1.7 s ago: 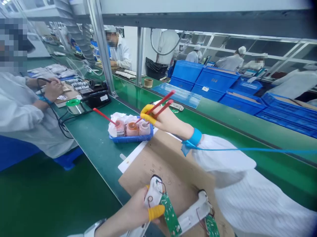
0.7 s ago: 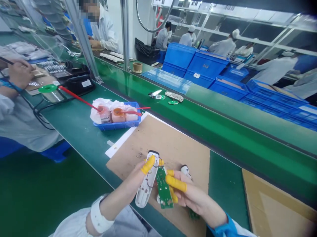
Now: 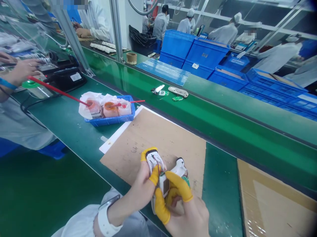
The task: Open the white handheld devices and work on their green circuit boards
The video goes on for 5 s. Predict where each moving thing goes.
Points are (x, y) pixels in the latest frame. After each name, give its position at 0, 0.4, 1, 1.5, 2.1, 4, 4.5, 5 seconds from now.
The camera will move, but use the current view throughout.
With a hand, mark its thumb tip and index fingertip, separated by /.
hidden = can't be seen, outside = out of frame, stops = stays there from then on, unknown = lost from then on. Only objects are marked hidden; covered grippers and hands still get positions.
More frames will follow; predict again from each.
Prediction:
white device with green circuit board: (158, 178) (149, 181) (152, 187) (147, 183) (145, 185) hidden hidden (174, 138)
white device with green circuit board: (159, 90) (159, 90) (159, 90) (159, 90) (159, 90) (206, 106) (228, 110) (201, 110)
white device with green circuit board: (178, 92) (178, 92) (178, 92) (178, 92) (178, 92) (178, 92) (254, 99) (244, 106)
left hand: (164, 163)/(160, 167) (157, 167)/(162, 170) (166, 204)/(174, 178) (154, 191)/(169, 170) (153, 165)/(169, 164) unknown
right hand: (164, 192)/(169, 175) (164, 195)/(165, 182) (169, 195)/(170, 176) (162, 201)/(167, 178) (163, 193)/(170, 173) (203, 106)/(207, 106) (225, 113)/(228, 110) (206, 112)/(206, 111)

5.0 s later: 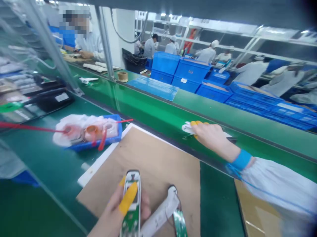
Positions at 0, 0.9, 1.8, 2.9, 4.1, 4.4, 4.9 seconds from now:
white device with green circuit board: (132, 207) hidden (204, 154) (217, 157) hidden hidden hidden
white device with green circuit board: (161, 213) (161, 213) (161, 213) (158, 230) (161, 227) (163, 231) outside
white device with green circuit board: (189, 128) (144, 149) stops
white device with green circuit board: (223, 136) (170, 159) stops
left hand: (135, 185)/(144, 197) (126, 214)/(131, 212) (163, 196)/(161, 184) (170, 216)/(167, 215) outside/(168, 221) outside/(177, 223) (152, 205)/(170, 200)
right hand: (194, 130)/(194, 129) outside/(139, 225) (196, 147)/(195, 150) outside/(177, 231) outside/(172, 234) outside/(170, 234) outside/(168, 222)

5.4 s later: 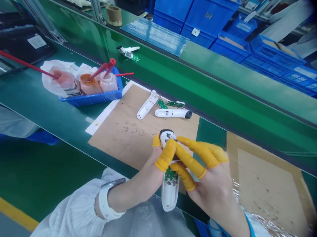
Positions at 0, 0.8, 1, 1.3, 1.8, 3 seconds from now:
pair of red brushes: (105, 69) (105, 69) (105, 69) (105, 69) (105, 69) outside
white device with green circuit board: (170, 170) (166, 160) (168, 152) (181, 145) (212, 95) hidden
left hand: (170, 143)/(178, 147) (173, 136)/(173, 143) (182, 139)/(174, 144) (187, 140)/(184, 140) (179, 116)/(179, 115) unknown
right hand: (178, 163)/(172, 149) (181, 165)/(176, 158) (172, 159)/(162, 146) (181, 154)/(172, 146) (211, 91)/(212, 93) (81, 23)/(87, 37)

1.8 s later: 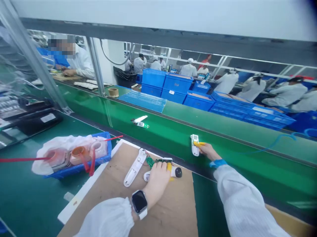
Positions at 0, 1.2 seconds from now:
pair of red brushes: (91, 161) (110, 118)
right hand: (193, 142)/(195, 143) (80, 135)/(83, 138)

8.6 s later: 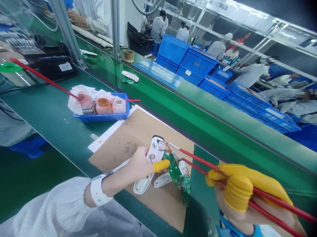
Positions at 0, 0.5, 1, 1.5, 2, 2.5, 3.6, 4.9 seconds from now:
pair of red brushes: hidden (154, 71) (112, 106) (121, 100) stops
white device with green circuit board: (150, 165) (116, 171) (109, 170) (138, 171) (154, 194) (161, 182) (160, 181) (156, 186)
left hand: (173, 169)/(165, 160) (129, 159)/(129, 159) (109, 150)/(121, 156) (146, 151)/(148, 155) (174, 168)/(163, 166) (170, 163)/(170, 170) (156, 168)/(178, 168) (168, 162)/(165, 168)

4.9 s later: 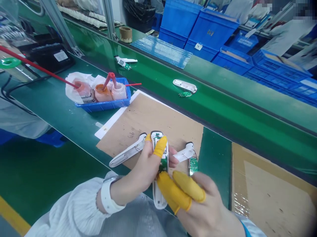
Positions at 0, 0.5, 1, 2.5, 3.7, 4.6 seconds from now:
white device with green circuit board: (129, 152) (129, 152) (129, 152) hidden (157, 174) (161, 164)
white device with green circuit board: (160, 168) (163, 156) (211, 120) (252, 114) (252, 114) hidden
white device with green circuit board: (125, 62) (125, 62) (125, 62) (162, 65) (175, 124) (175, 124)
left hand: (171, 145)/(169, 150) (169, 141)/(173, 147) (203, 104)/(201, 95) unknown
right hand: (168, 192)/(155, 196) (166, 163)/(153, 152) (213, 113)/(208, 118) (160, 77)/(162, 77) (167, 178)/(172, 162) (167, 179)/(171, 165)

